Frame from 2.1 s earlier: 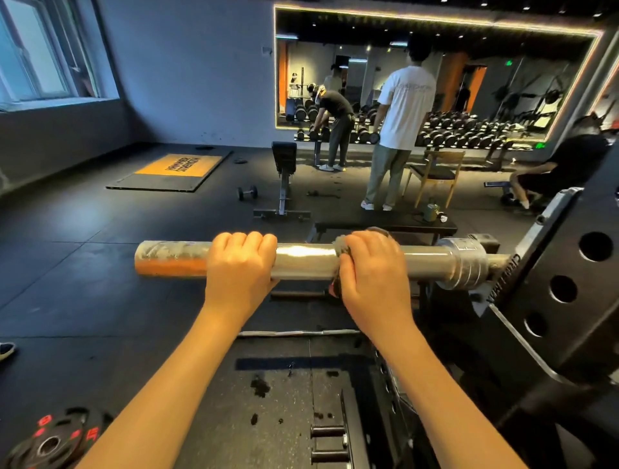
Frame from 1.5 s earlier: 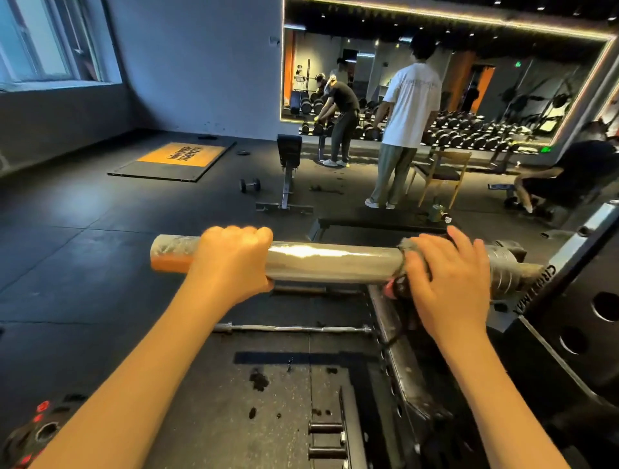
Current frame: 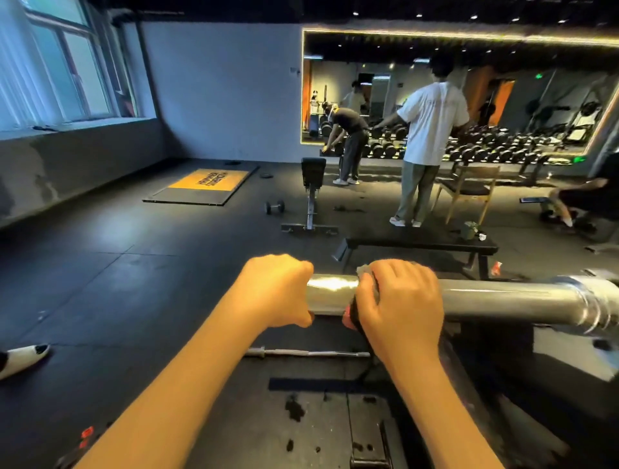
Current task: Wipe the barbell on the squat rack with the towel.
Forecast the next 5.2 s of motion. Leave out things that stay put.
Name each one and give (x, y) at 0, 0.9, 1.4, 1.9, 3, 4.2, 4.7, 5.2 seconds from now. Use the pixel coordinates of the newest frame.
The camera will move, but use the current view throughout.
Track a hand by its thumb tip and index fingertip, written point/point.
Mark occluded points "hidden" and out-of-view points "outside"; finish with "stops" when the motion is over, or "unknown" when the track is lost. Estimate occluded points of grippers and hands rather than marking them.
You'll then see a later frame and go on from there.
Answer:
grey and pink towel: (366, 298) (352, 292) (357, 296) (351, 299) (330, 322) (328, 320) (315, 321) (332, 323)
left hand: (310, 307)/(304, 274) (300, 305)/(293, 276) (299, 309)/(294, 270) (269, 317)/(262, 287) (337, 272)/(329, 279) (333, 254)/(321, 268) (316, 257)/(308, 273) (334, 262)/(323, 276)
right hand: (372, 271)/(372, 281) (338, 309)/(345, 274) (356, 288)/(356, 282) (345, 281)/(348, 282) (364, 308)/(367, 274) (376, 302)/(381, 291) (374, 298)/(378, 280) (367, 309)/(369, 273)

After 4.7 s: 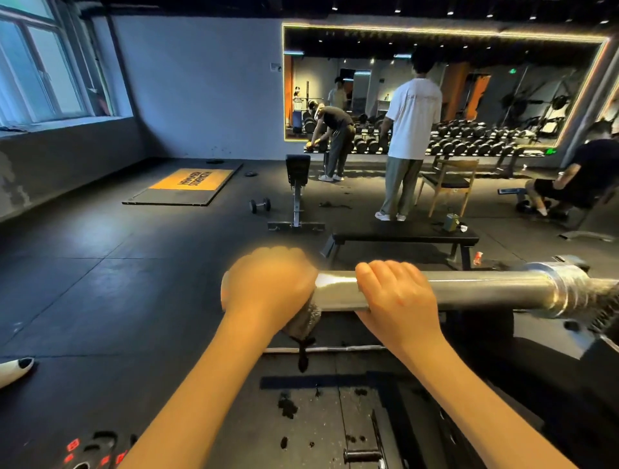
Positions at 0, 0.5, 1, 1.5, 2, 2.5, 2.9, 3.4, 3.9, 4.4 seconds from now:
grey and pink towel: (303, 317) (319, 318) (300, 318) (270, 315) (285, 316) (309, 301) (316, 266) (314, 289) (337, 295) (312, 286)
left hand: (302, 254)/(295, 270) (319, 258)/(309, 273) (303, 260)/(294, 275) (277, 257)/(278, 268) (283, 264)/(278, 280) (290, 238)/(306, 228) (245, 242)/(260, 250) (246, 252)/(257, 271) (240, 252)/(251, 274) (250, 256)/(243, 281)
right hand: (360, 292)/(363, 274) (354, 303)/(354, 268) (368, 278)/(373, 273) (357, 311)/(353, 272) (371, 283)/(372, 272) (334, 313)/(344, 257) (328, 265)/(322, 243) (298, 273)/(288, 236) (326, 274)/(327, 262) (291, 311)/(305, 263)

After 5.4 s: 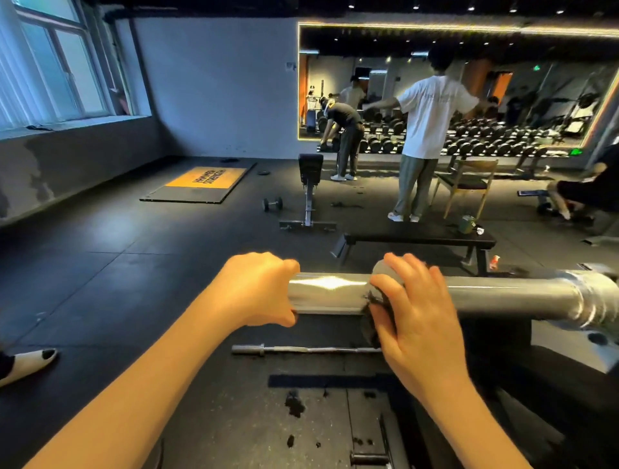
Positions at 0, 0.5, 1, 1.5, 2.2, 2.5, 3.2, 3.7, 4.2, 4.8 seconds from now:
grey and pink towel: (381, 300) (415, 308) (483, 288) (520, 281) (504, 281) (483, 285) (498, 292) (527, 287) (481, 310) (528, 293)
left hand: (296, 307)/(293, 277) (316, 310)/(304, 267) (316, 315)/(319, 293) (319, 304)/(318, 287) (323, 298)/(317, 282) (322, 298)/(319, 282) (324, 299)/(318, 282) (321, 296)/(319, 282) (323, 297)/(317, 282) (328, 295)/(317, 282)
right hand: (375, 303)/(373, 276) (415, 293)/(417, 271) (453, 297)/(457, 270) (525, 245)/(564, 251) (492, 287)/(513, 273) (473, 300)/(471, 274) (532, 287)/(553, 254) (525, 279)/(518, 261) (489, 299)/(482, 265) (520, 303)/(518, 271)

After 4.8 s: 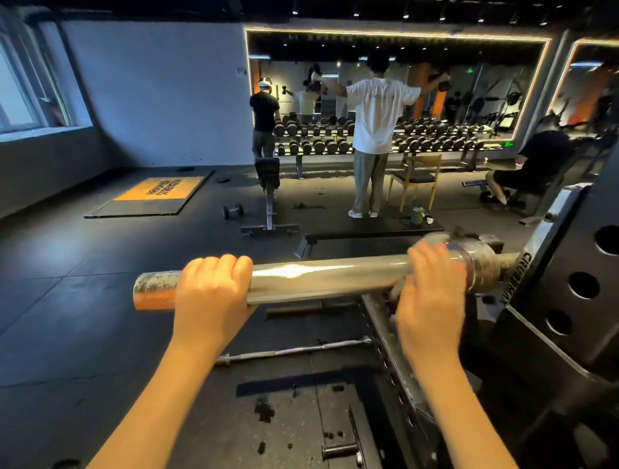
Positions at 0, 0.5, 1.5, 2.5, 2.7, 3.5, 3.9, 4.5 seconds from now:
grey and pink towel: (421, 266) (377, 286) (403, 279) (388, 260) (384, 250) (345, 261) (342, 253) (391, 258)
left hand: (248, 289)/(234, 277) (265, 302)/(254, 262) (268, 294)/(247, 263) (270, 298)/(247, 263) (270, 297)/(247, 262) (270, 293)/(247, 259) (270, 291)/(246, 261) (257, 298)/(254, 265)
right hand: (413, 275)/(413, 248) (361, 281)/(360, 248) (396, 265)/(385, 239) (395, 259)/(393, 244) (383, 258)/(380, 241) (353, 273)/(348, 247) (350, 253)/(346, 244) (394, 237)/(388, 234)

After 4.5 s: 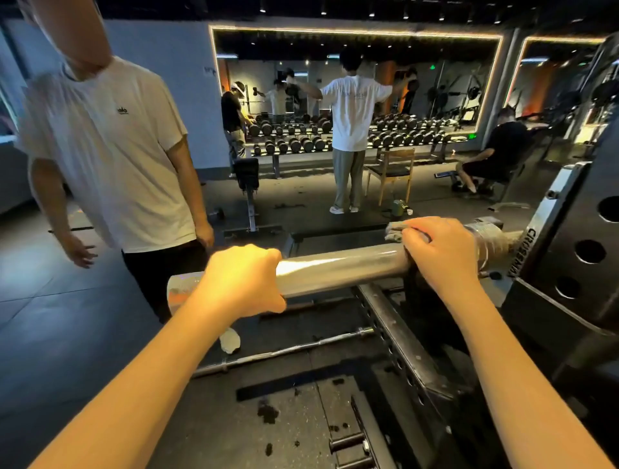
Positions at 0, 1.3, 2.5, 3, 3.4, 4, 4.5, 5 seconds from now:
grey and pink towel: (408, 244) (361, 246) (372, 240) (394, 236) (369, 239) (283, 251) (250, 257) (260, 253)
left hand: (284, 293)/(276, 261) (263, 302)/(255, 257) (241, 301)/(226, 268) (223, 303)/(211, 281) (231, 309)/(219, 245) (223, 314)/(211, 279) (183, 310)/(188, 259) (184, 312)/(189, 261)
right hand: (412, 223)/(402, 222) (371, 239)/(364, 231) (384, 240)/(381, 234) (407, 234)/(407, 224) (378, 244)/(382, 224) (294, 254)/(295, 236) (258, 264)/(271, 239) (267, 248)/(275, 240)

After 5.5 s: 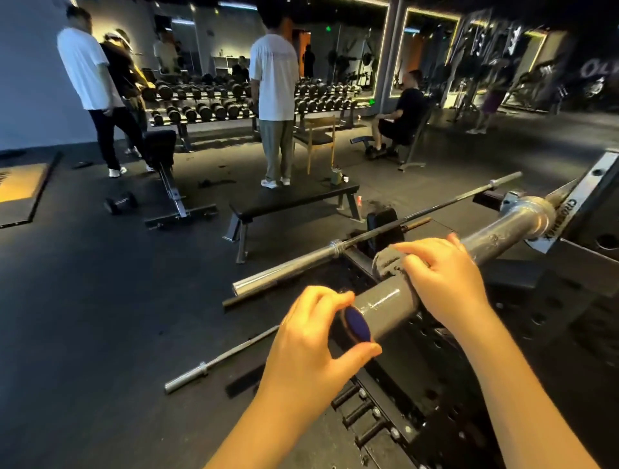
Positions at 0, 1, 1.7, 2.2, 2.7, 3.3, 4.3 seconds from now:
grey and pink towel: (392, 263) (406, 257) (514, 202) (514, 229) (477, 228) (486, 222) (416, 254)
left hand: (382, 347)/(358, 291) (310, 325)/(323, 286) (397, 294)/(429, 266) (389, 287)/(431, 268) (402, 297)/(438, 278) (405, 284)/(437, 281) (349, 298)/(377, 290)
right hand: (403, 248)/(386, 247) (427, 257)/(421, 236) (534, 207)/(531, 203) (512, 198)/(514, 209) (478, 213)/(475, 223) (506, 230)/(499, 209) (438, 252)/(421, 238)

